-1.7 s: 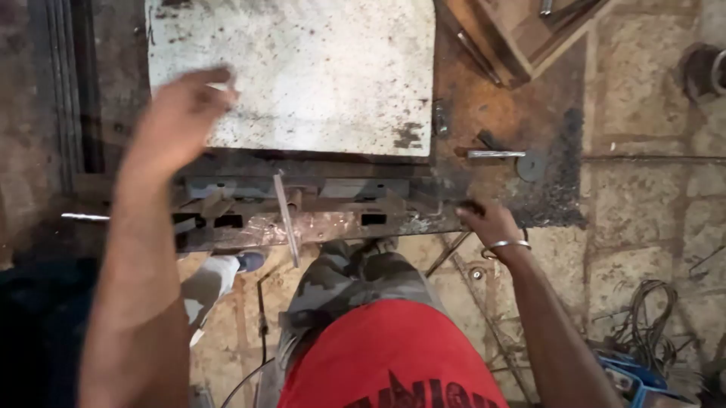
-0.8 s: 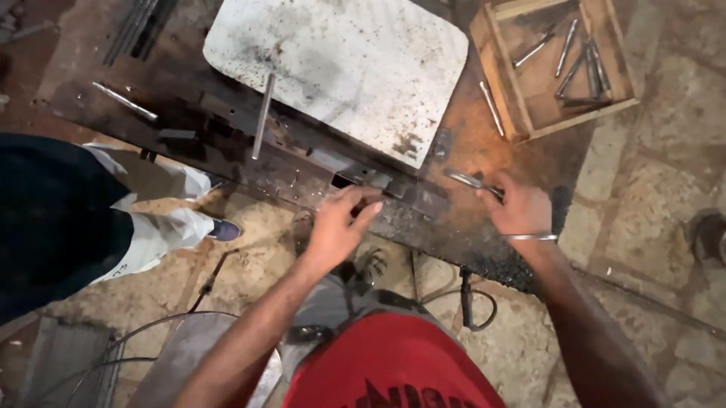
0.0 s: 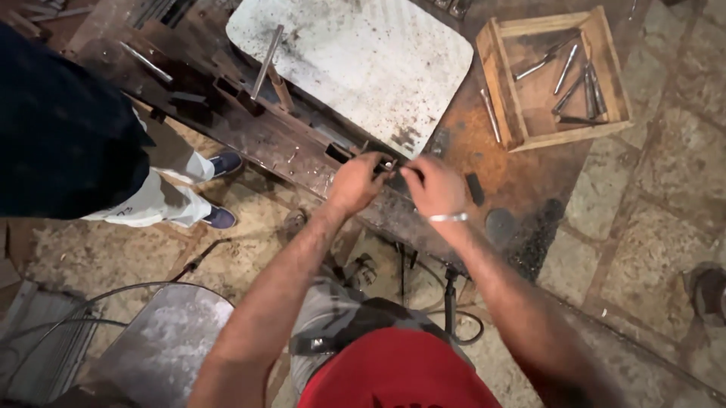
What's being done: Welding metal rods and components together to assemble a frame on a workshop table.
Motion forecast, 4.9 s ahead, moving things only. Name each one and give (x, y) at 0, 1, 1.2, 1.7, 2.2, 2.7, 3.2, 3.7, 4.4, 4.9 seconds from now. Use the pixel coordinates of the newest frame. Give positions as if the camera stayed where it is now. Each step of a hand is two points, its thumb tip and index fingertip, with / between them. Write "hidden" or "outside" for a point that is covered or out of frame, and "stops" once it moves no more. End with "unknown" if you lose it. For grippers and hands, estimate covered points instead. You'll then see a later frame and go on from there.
welding torch with cable: (450, 304) (450, 304) (450, 304) (450, 304) (450, 304) (450, 304) (449, 305) (470, 332) (403, 228) (406, 224)
short angle iron piece: hidden (427, 210) (423, 193) (402, 168) (393, 166) (392, 168) (385, 165) (383, 163) (382, 168) (375, 174)
right hand: (395, 174)/(399, 172) (416, 223)/(417, 206) (413, 208)/(417, 183) (418, 179)/(408, 160) (396, 175)/(397, 156) (432, 273)/(440, 264) (435, 324)/(446, 318) (464, 353)/(474, 332) (405, 248)/(422, 234) (409, 245)/(426, 236)

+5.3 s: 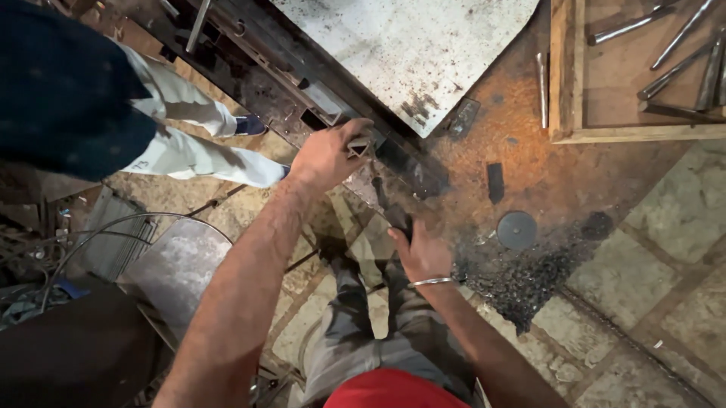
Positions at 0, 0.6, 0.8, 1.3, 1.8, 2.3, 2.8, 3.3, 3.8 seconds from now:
welding torch with cable: (394, 212) (385, 215) (395, 219) (500, 117) (461, 53) (451, 62) (452, 66) (454, 68) (475, 76)
short angle iron piece: (360, 148) (363, 145) (363, 142) (353, 160) (351, 188) (352, 196) (353, 190) (352, 186) (353, 178)
left hand: (366, 161)/(367, 121) (368, 157)/(367, 122) (369, 158)/(367, 122) (354, 163)/(362, 127) (347, 179)/(357, 141) (348, 186)/(359, 142) (370, 159)/(368, 133) (370, 167)/(369, 139) (342, 179)/(358, 134)
right hand: (392, 232)/(416, 222) (385, 230)/(411, 217) (404, 238)/(423, 220) (497, 118)/(498, 157) (448, 87)/(486, 118) (445, 95)/(481, 123) (442, 95)/(477, 123) (442, 94)/(481, 116) (465, 84)/(465, 111)

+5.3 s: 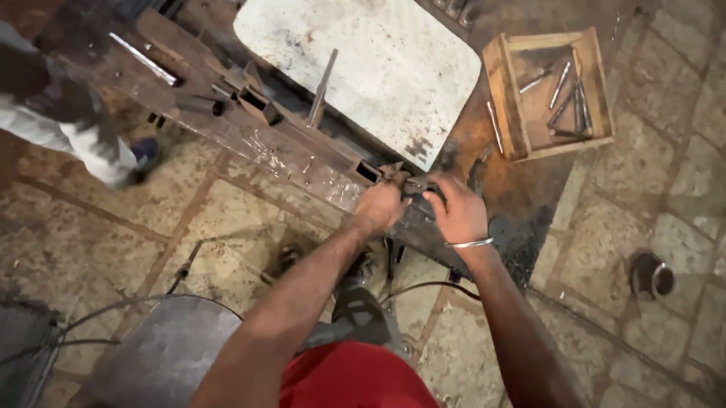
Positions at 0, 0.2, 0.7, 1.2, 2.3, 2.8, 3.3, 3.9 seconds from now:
welding torch with cable: (476, 172) (476, 172) (474, 194) (478, 196) hidden (473, 202) (473, 202) (460, 187)
short angle iron piece: (417, 186) (414, 192) (409, 186) (409, 181) (409, 181) (409, 181) (409, 181) (395, 178)
left hand: (410, 201)/(404, 175) (409, 200)/(405, 177) (415, 198)/(404, 168) (307, 242)/(295, 224) outside unknown
right hand: (425, 193)/(432, 177) (425, 197)/(431, 183) (470, 219)/(486, 214) (462, 217)/(494, 203) (387, 299)/(390, 266) (394, 358)/(403, 330) (404, 322)/(416, 304) (448, 210)/(475, 193)

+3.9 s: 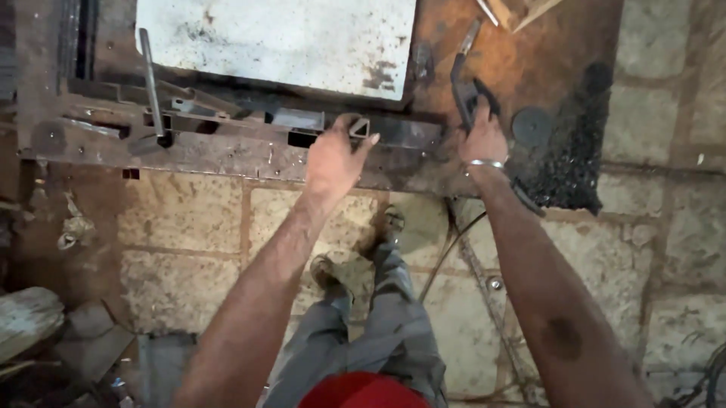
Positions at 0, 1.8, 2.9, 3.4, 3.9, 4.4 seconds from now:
welding torch with cable: (463, 96) (514, 106) (385, 222) (379, 206) (382, 199) (385, 200)
short angle iron piece: (358, 129) (387, 99) (374, 99) stops
right hand: (459, 132)/(485, 96) (521, 145)/(537, 122) (380, 242)/(396, 228) (372, 225)/(382, 224) (377, 218)/(385, 225) (378, 216)/(387, 228)

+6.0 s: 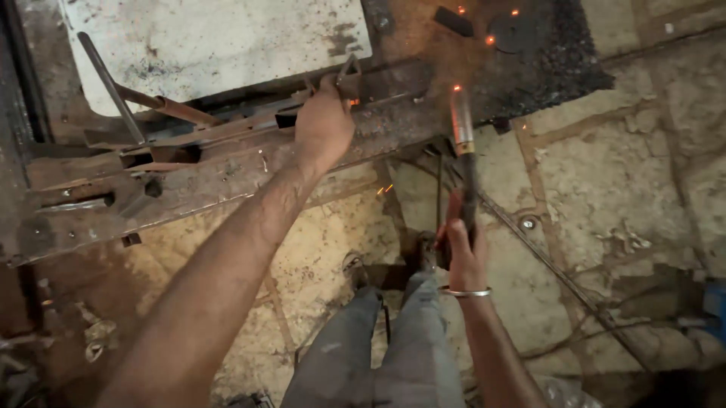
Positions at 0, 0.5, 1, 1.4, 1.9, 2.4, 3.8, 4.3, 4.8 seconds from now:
welding torch with cable: (466, 176) (720, 78) outside outside outside outside outside outside outside
left hand: (347, 102)/(335, 82) (407, 247)/(416, 253) (403, 189)/(402, 206) (379, 150)/(346, 155) (374, 123)/(344, 127) (380, 122)/(349, 98) (367, 104)/(347, 99) (370, 105)/(343, 91) (367, 101)/(342, 90)
right hand: (456, 221)/(447, 219) outside/(683, 76) outside outside outside outside outside outside outside

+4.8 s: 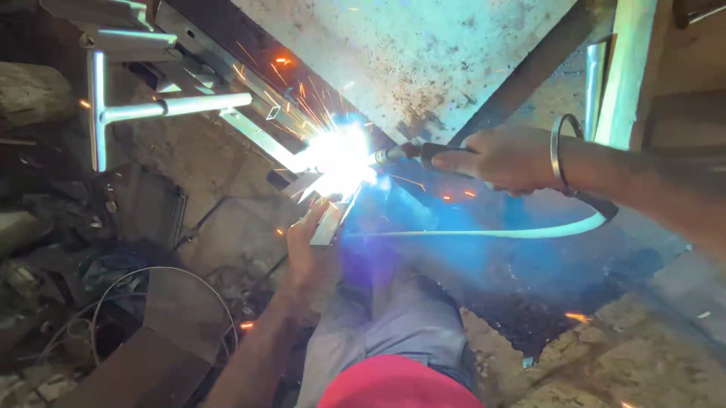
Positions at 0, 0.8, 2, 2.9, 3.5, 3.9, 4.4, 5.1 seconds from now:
welding torch with cable: (442, 158) (447, 174) (451, 200) (438, 226) (427, 243) (416, 249) (407, 260) (399, 263)
left hand: (344, 222)/(338, 194) (352, 220)/(339, 195) (349, 216)/(339, 192) (342, 213)/(337, 188) (332, 212)/(338, 184) (334, 213)/(335, 175) (312, 225)/(311, 180) (292, 224)/(297, 194)
right hand: (437, 163)/(488, 183) (447, 183)/(489, 205) (450, 206)/(473, 233) (442, 234)/(440, 255) (426, 254)/(425, 277) (415, 262)/(411, 274) (406, 270)/(400, 287) (393, 273)/(391, 287)

